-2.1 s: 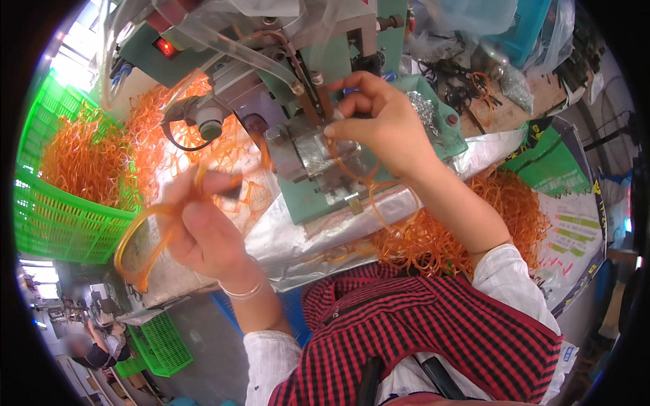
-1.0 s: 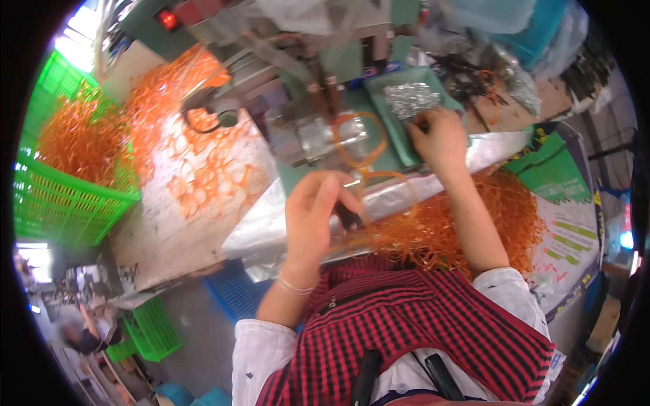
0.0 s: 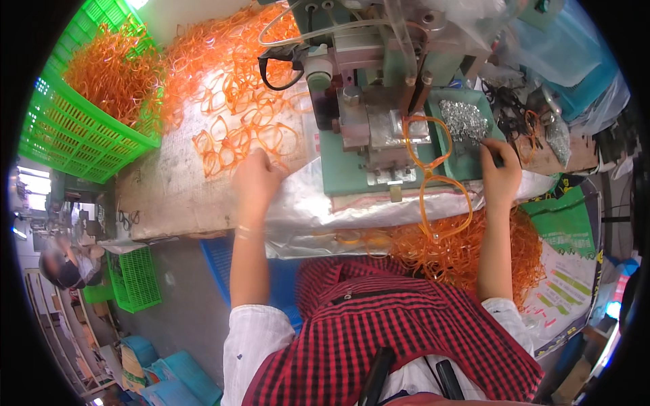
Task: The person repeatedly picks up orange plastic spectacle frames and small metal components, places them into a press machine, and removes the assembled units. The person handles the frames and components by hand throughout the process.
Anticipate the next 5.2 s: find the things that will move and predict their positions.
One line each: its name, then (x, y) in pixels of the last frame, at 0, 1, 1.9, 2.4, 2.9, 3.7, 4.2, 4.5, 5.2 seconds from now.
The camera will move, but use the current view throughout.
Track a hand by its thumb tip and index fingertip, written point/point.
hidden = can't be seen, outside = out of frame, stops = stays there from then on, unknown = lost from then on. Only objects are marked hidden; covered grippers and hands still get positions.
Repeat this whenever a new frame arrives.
orange spectacle frame: (270, 162) (288, 32) (431, 169) (428, 172) (428, 172) (428, 172) hidden hidden hidden
orange spectacle frame: hidden hidden hidden hidden hidden (274, 147) (347, 117) (428, 174) (428, 173)
small metal hinge: (483, 143) (400, 102) hidden hidden hidden hidden hidden hidden hidden
small metal hinge: hidden hidden hidden hidden (452, 111) (407, 108) hidden hidden hidden
left hand: (266, 169)/(264, 166) (289, 41)/(286, 20) (410, 146)/(434, 161) (331, 119)/(287, 90) (280, 82)/(276, 85) (256, 136)/(258, 137) (335, 123)/(335, 125) (412, 179)/(423, 185) (323, 106)/(273, 76)
right hand: (485, 149)/(486, 142) (407, 110)/(415, 80) (475, 151)/(475, 143) (465, 138)/(465, 132) (456, 117)/(457, 110) (412, 118)/(421, 85) (423, 147)/(430, 88) (489, 145)/(493, 128) (477, 136)/(476, 128)

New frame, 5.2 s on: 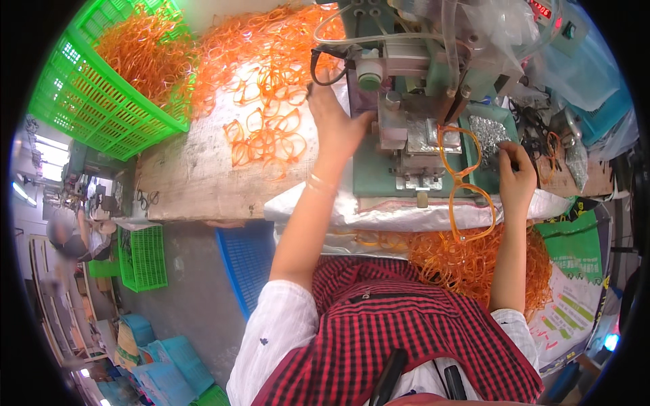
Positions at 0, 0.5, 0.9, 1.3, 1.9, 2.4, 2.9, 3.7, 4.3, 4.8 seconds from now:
orange spectacle frame: hidden hidden (281, 113) (319, 94) (462, 182) (462, 179) (462, 179) (462, 179) hidden hidden
orange spectacle frame: hidden hidden hidden hidden hidden hidden hidden (278, 142) (391, 114) (457, 180)
small metal hinge: hidden (495, 149) (464, 117) (445, 117) hidden hidden hidden hidden hidden hidden
small metal hinge: hidden hidden hidden hidden hidden hidden (503, 157) (448, 117) hidden hidden
left hand: (362, 108)/(318, 73) (278, 127)/(266, 132) (277, 111)/(275, 115) (304, 98)/(297, 79) (439, 182)/(454, 187) (376, 137)/(344, 108) (258, 115)/(245, 122) (287, 130)/(280, 122) (377, 117)/(383, 111) (440, 184)/(457, 187)
right hand: (504, 154)/(503, 147) (498, 153)/(500, 147) (469, 125)/(472, 103) (449, 124)/(455, 92) (506, 169)/(511, 155) (510, 164)/(510, 163) (503, 161)/(505, 158) (453, 120)/(463, 87) (467, 150)/(470, 100) (487, 169)/(491, 166)

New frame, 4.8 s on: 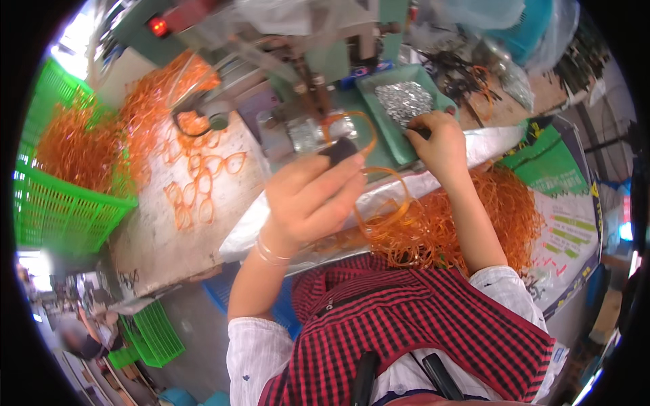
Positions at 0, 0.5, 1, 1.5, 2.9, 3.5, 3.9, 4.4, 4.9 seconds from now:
orange spectacle frame: hidden hidden (232, 168) (219, 164) (358, 170) (358, 168) (358, 168) (358, 168) hidden
orange spectacle frame: hidden hidden hidden hidden hidden (212, 183) (214, 192) (239, 184) (193, 98)
small metal hinge: hidden hidden (402, 103) (347, 96) hidden hidden hidden hidden hidden
small metal hinge: hidden hidden hidden hidden hidden hidden (425, 120) (332, 107) (324, 108)
left hand: (349, 178)/(360, 178) (249, 125)/(203, 115) (232, 155)/(226, 160) (215, 152)/(213, 152) (348, 196)/(345, 188) (194, 159)/(188, 165) (206, 187)/(210, 191) (222, 181)/(220, 173) (174, 112)/(160, 108)
right hand: (413, 132)/(416, 127) (418, 109)/(413, 98) (406, 110)/(407, 102) (351, 104)/(353, 69) (409, 128)/(413, 126) (424, 118)/(422, 109) (427, 124)/(426, 116) (335, 113)/(339, 80) (330, 111)/(336, 81)

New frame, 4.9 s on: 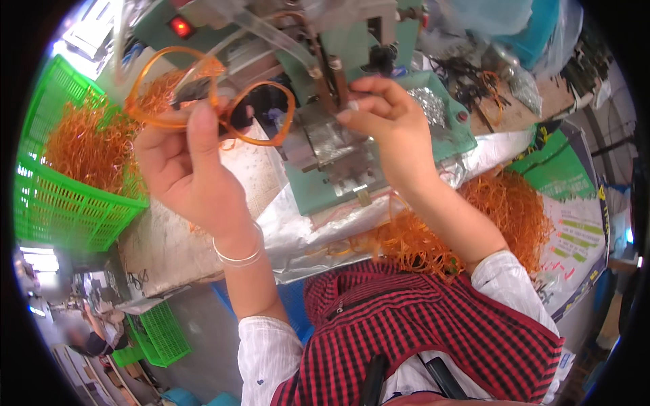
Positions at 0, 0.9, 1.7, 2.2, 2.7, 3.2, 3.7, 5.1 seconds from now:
orange spectacle frame: (215, 101) (377, 173) (373, 172) (373, 172) (373, 172) hidden hidden hidden
orange spectacle frame: hidden hidden (203, 178) (226, 186) (233, 180) (274, 164) (376, 172) (376, 173)
orange spectacle frame: hidden hidden hidden hidden hidden hidden (214, 195) (233, 186)
small metal hinge: hidden hidden (423, 121) (412, 128) (346, 115) hidden hidden hidden
left hand: (195, 114)/(180, 110) (370, 178)/(370, 180) (223, 175)/(218, 178) (217, 167)/(219, 168) (226, 184)/(225, 183) (298, 169)/(284, 163) (368, 183)/(374, 183) (226, 163)/(227, 165)
right hand: (347, 116)/(352, 87) (432, 136)/(430, 132) (429, 125)/(428, 118) (416, 133)/(413, 123) (351, 119)/(352, 87) (371, 139)/(356, 88) (434, 136)/(435, 130) (374, 114)/(372, 88)

